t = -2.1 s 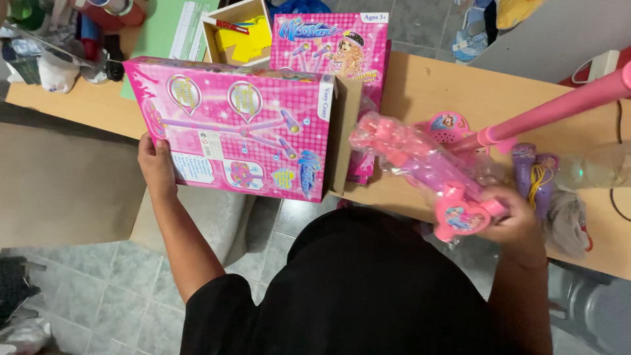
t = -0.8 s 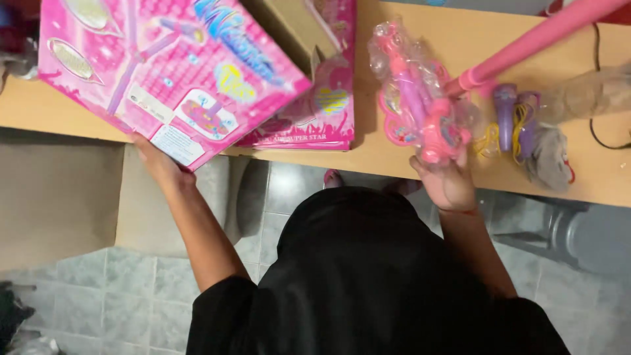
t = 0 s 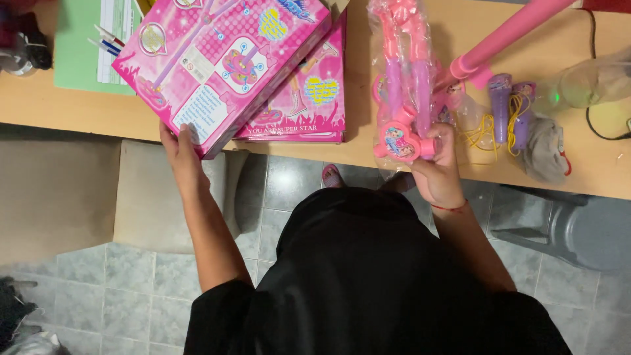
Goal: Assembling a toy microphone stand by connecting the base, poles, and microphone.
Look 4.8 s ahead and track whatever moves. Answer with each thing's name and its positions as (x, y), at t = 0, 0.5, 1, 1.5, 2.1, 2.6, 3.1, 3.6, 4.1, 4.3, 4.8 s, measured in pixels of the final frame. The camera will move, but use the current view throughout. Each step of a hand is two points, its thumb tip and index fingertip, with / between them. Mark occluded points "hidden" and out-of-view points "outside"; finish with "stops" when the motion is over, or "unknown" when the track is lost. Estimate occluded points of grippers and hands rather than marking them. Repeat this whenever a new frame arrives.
clear plastic bag: (404, 79) (388, 93) (360, 107) (373, 122) (356, 112) (360, 111) (346, 117) (409, 93) (427, 137) (420, 157) (443, 178)
pink heart-shaped connector: (400, 143) (381, 163) (359, 168) (332, 175) (325, 160) (324, 154) (326, 155) (354, 163) (310, 172) (322, 174) (372, 180)
purple tube with pink clip: (394, 74) (376, 100) (339, 106) (359, 129) hidden hidden hidden (380, 119) (370, 134) (382, 146) (431, 158)
purple tube with pink clip: (422, 79) (404, 102) (369, 131) (374, 144) hidden hidden hidden (406, 150) (377, 169) (384, 175) (430, 192)
left hand: (182, 123)/(161, 114) (291, 147)/(275, 107) (359, 120)/(342, 90) (341, 133)/(339, 128) (333, 113)/(323, 102) (339, 113)/(324, 68) (328, 128)/(331, 101) (359, 149)/(365, 119) (331, 154)/(341, 137) (347, 160)/(360, 138) (399, 145)/(408, 134)
right hand: (404, 157)/(431, 137) (390, 176)/(411, 162) (422, 145)/(433, 131) (414, 88)/(427, 87) (378, 104)/(397, 85) (395, 96)/(408, 96) (374, 108)/(384, 98) (488, 33)/(482, 41) (547, 136)/(532, 134) (510, 178)/(492, 146) (502, 182)/(483, 161)

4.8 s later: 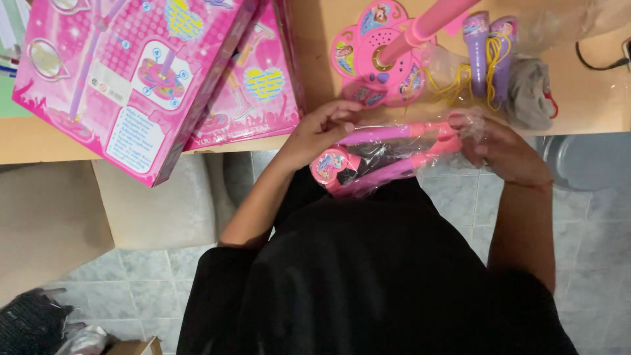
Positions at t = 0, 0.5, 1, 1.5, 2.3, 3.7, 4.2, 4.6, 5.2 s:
clear plastic bag: (409, 153) (458, 139) (518, 124) (518, 105) (522, 97) outside outside outside (583, 86)
pink heart-shaped connector: (333, 166) (399, 166) (425, 158) (443, 143) (481, 107) outside outside (620, 59) (602, 89)
purple tube with pink clip: (394, 132) (450, 130) (518, 113) (554, 73) (530, 94) outside outside outside outside
purple tube with pink clip: (396, 171) (464, 158) (518, 149) (514, 126) (544, 106) outside outside outside (577, 124)
left hand: (353, 127)/(362, 111) (425, 166)/(433, 117) (442, 153)/(458, 118) (454, 133)/(449, 99) (473, 93)/(471, 90) outside outside (599, 69)/outside (534, 112)/(527, 100)
right hand: (474, 147)/(454, 122) (502, 135)/(504, 121) (614, 96)/(627, 89) outside (600, 103)/(601, 90) outside/(627, 82) outside outside outside/(625, 59)

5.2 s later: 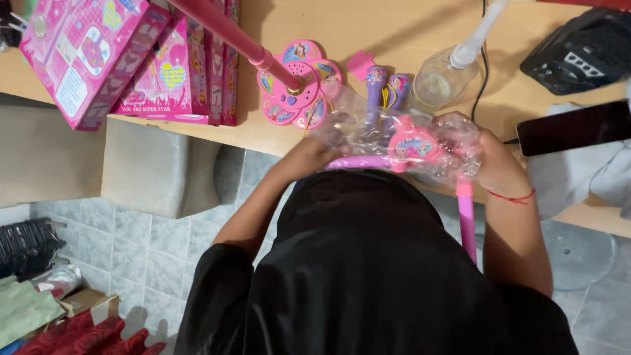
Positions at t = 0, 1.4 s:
clear plastic bag: (394, 138) (346, 68)
pink heart-shaped connector: (414, 146) (436, 136)
purple tube with pink clip: (360, 163) (355, 73)
left hand: (348, 149)/(351, 139) (338, 129)/(309, 103)
right hand: (436, 155)/(435, 125) (462, 125)/(454, 119)

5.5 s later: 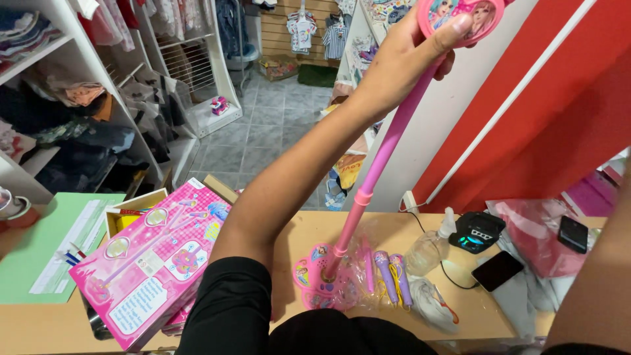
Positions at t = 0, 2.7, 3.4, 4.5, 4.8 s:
pink heart-shaped connector: (459, 18) (433, 10) (441, 10) (438, 16) (433, 19)
left hand: (463, 25)/(457, 28) (434, 45)/(429, 18) (451, 17)/(439, 55) (451, 22)/(424, 55) (445, 26)/(429, 57)
right hand: outside (562, 293)/(560, 279) outside outside outside

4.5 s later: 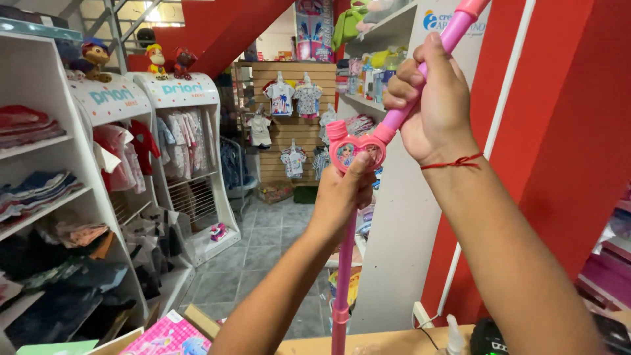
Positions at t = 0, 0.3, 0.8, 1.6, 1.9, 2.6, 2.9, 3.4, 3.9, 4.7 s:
purple tube with pink clip: (434, 59) (399, 114) hidden hidden hidden hidden hidden hidden hidden hidden
left hand: (366, 154)/(356, 176) (363, 157)/(359, 177) (342, 205)/(331, 225) unknown
right hand: (432, 31)/(425, 64) (391, 120)/(399, 124) (374, 255)/(356, 223) outside outside outside outside outside outside outside

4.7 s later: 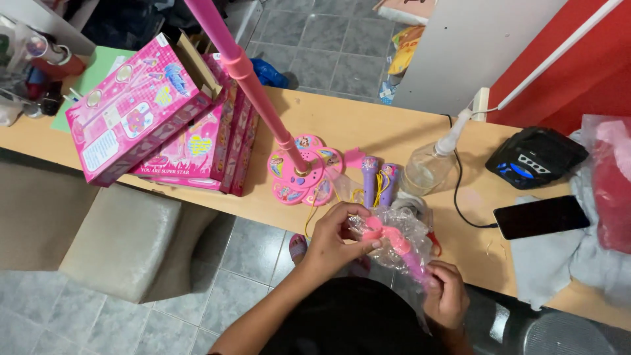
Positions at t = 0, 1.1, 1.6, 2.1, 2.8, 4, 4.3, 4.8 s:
purple tube with pink clip: (402, 251) (353, 230) (191, 229) hidden hidden hidden hidden hidden
left hand: (380, 242)/(369, 218) (316, 199)/(328, 202) (157, 158)/(211, 167) unknown
right hand: (435, 280)/(432, 267) (382, 271)/(379, 268) unknown

